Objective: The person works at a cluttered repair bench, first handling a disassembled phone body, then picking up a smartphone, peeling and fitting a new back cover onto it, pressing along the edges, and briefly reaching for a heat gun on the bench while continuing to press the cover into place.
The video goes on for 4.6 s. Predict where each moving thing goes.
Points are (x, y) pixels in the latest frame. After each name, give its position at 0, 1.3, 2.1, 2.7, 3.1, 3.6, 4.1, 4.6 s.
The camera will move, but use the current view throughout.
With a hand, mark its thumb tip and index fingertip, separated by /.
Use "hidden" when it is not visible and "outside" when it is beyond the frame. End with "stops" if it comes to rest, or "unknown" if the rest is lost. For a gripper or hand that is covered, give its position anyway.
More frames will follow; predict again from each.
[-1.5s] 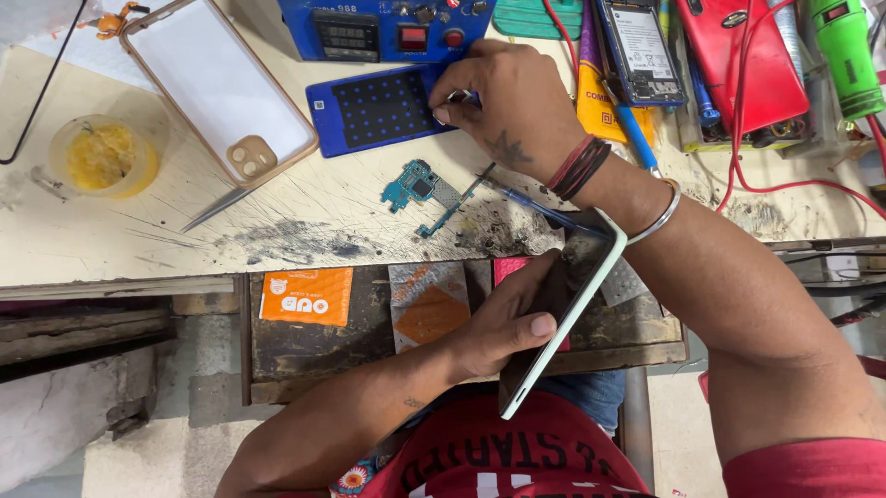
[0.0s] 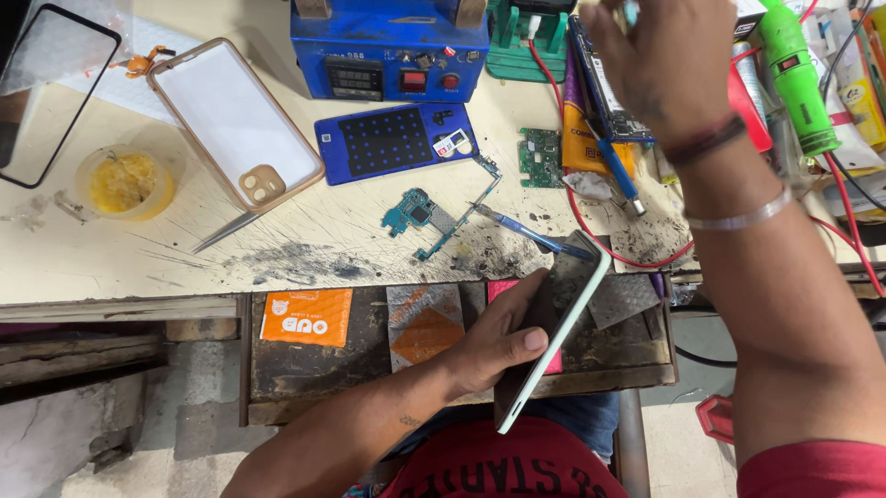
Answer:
mint green smartphone: (554, 329) (561, 327) (563, 330) (566, 326) (566, 323) (567, 328) (574, 327) (580, 332)
left hand: (536, 335)/(561, 273) (567, 314)/(581, 287) (571, 317)/(581, 277) (572, 318)/(578, 276) (574, 321)/(579, 273) (575, 326)/(581, 285) (585, 332)/(585, 288) (588, 338)/(590, 289)
right hand: (587, 35)/(610, 34) (583, 335)/(589, 326) (547, 418)/(528, 403) (535, 419)/(530, 398) (540, 404)/(537, 388) (537, 413)/(535, 395) (535, 429)/(531, 410) (550, 415)/(549, 402)

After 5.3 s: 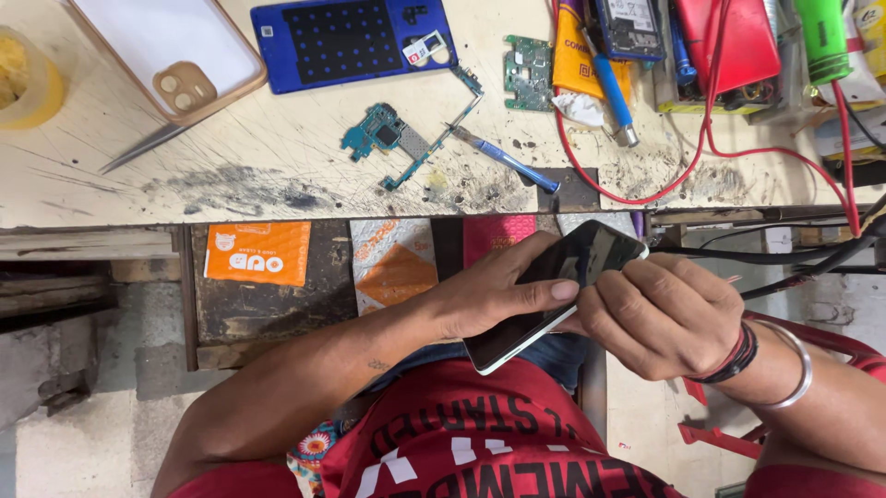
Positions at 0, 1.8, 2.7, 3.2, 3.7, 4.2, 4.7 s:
mint green smartphone: (556, 295) (558, 283) (545, 280) (532, 294) (521, 293) (515, 292) (517, 282)
left hand: (565, 288)/(575, 257) (569, 292)/(575, 233) (558, 268)/(572, 234) (549, 289)/(562, 254) (540, 286)/(553, 259) (538, 280)/(544, 272) (538, 268)/(544, 271)
right hand: (570, 291)/(595, 282) outside (580, 294)/(566, 280) (569, 286)/(599, 257) (568, 279)/(605, 244) (555, 280)/(600, 241) (551, 275)/(604, 232)

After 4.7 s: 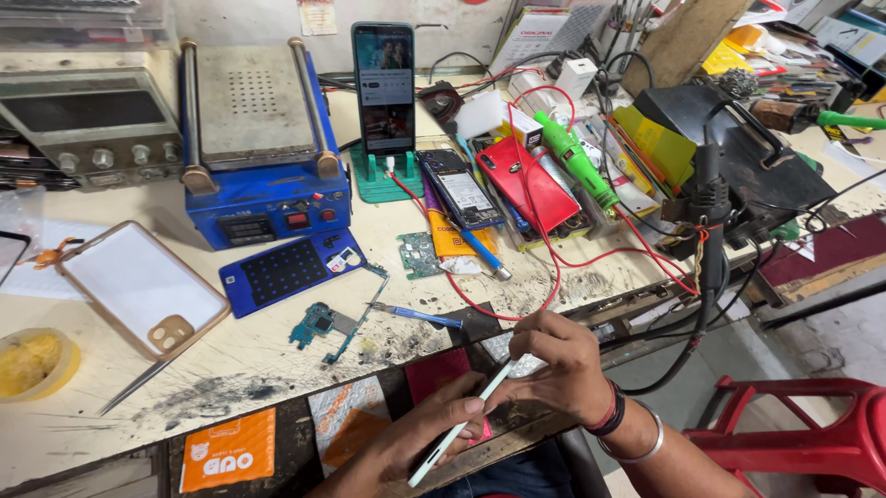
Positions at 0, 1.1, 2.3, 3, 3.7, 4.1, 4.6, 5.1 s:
mint green smartphone: (467, 418) (464, 423) (472, 419) (480, 436) (475, 424) (472, 427) (471, 432) (472, 437)
left hand: (477, 399)/(493, 401) (475, 407)/(491, 414) (475, 404)/(487, 421) (491, 434)/(504, 404) (485, 415)/(499, 391) (483, 417)/(498, 389) (484, 419)/(499, 401) (484, 408)/(498, 408)
right hand: (491, 402)/(517, 353) (486, 406)/(517, 359) (486, 407)/(524, 361) (553, 359)/(534, 371) (547, 336)/(521, 351) (538, 343)/(517, 353) (511, 381)/(514, 372) (490, 396)/(503, 367)

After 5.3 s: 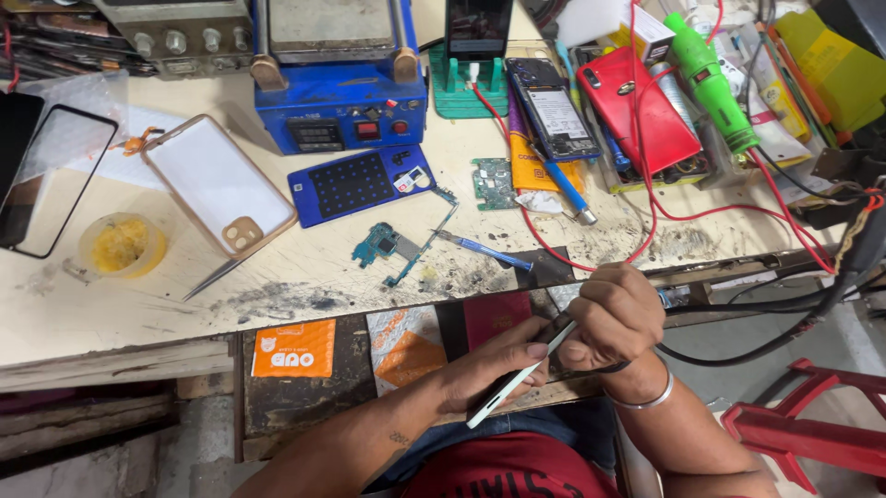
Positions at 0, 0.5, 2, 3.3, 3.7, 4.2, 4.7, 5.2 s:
mint green smartphone: (523, 371) (533, 361) (536, 358) (539, 370) stops
left hand: (540, 345)/(551, 350) (545, 340)/(558, 348) (546, 342)/(562, 348) (551, 360)/(566, 348) (550, 362)/(566, 350) (549, 358)/(564, 351) stops
right hand: (557, 331)/(573, 303) (596, 316)/(587, 295) (643, 281)/(597, 295) (638, 289)/(599, 305) (625, 277)/(603, 305) (619, 271)/(600, 300) (605, 267)/(592, 291) (618, 269)/(599, 298)

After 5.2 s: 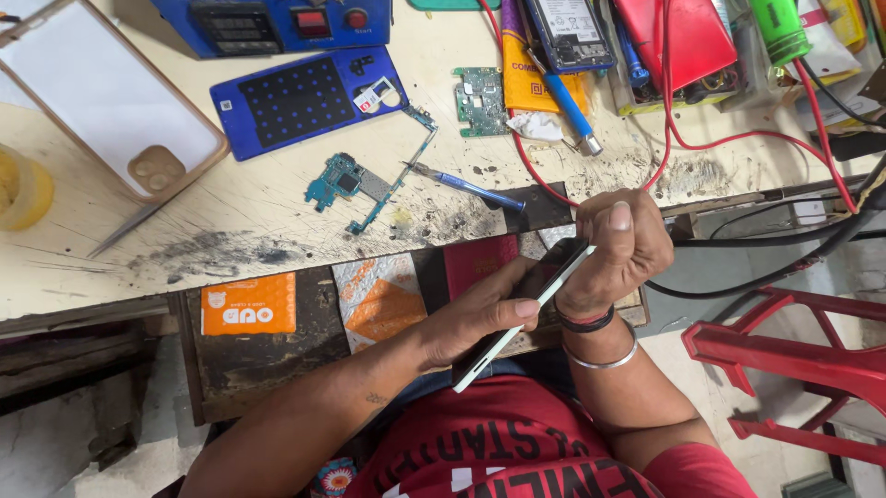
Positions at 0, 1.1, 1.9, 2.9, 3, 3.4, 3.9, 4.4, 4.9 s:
mint green smartphone: (523, 313) (519, 311) (533, 306) (544, 319) (545, 316) (550, 294) (550, 290) stops
left hand: (530, 306)/(550, 289) (528, 303)/(550, 286) (537, 320)/(560, 269) (550, 367)/(568, 276) (550, 361)/(569, 266) (542, 327)/(564, 257) (541, 320)/(563, 257) (534, 314)/(560, 256) (531, 312)/(554, 255)
right hand: (622, 205)/(594, 236) (621, 207)/(587, 232) (597, 292)/(623, 256) (608, 302)/(642, 289) (611, 298)/(644, 289) (601, 291)/(608, 285) (606, 289)/(602, 269) (585, 277)/(610, 246) (572, 283)/(611, 253)

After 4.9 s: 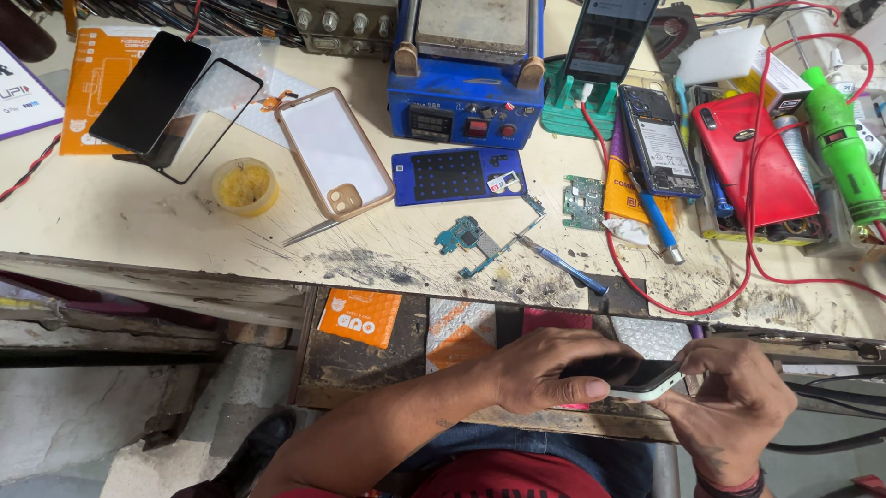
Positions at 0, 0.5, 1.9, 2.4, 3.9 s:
mint green smartphone: (623, 378) (622, 376) (607, 376) (601, 375) (608, 366)
left hand: (602, 393)/(629, 352) (598, 388)/(630, 356) (575, 374)/(642, 359) (569, 368)/(636, 367) (575, 374)/(638, 340)
right hand: (644, 382)/(686, 364) (637, 383)/(684, 370) (618, 383)/(646, 362) (593, 376)/(615, 347) (621, 399)/(675, 369)

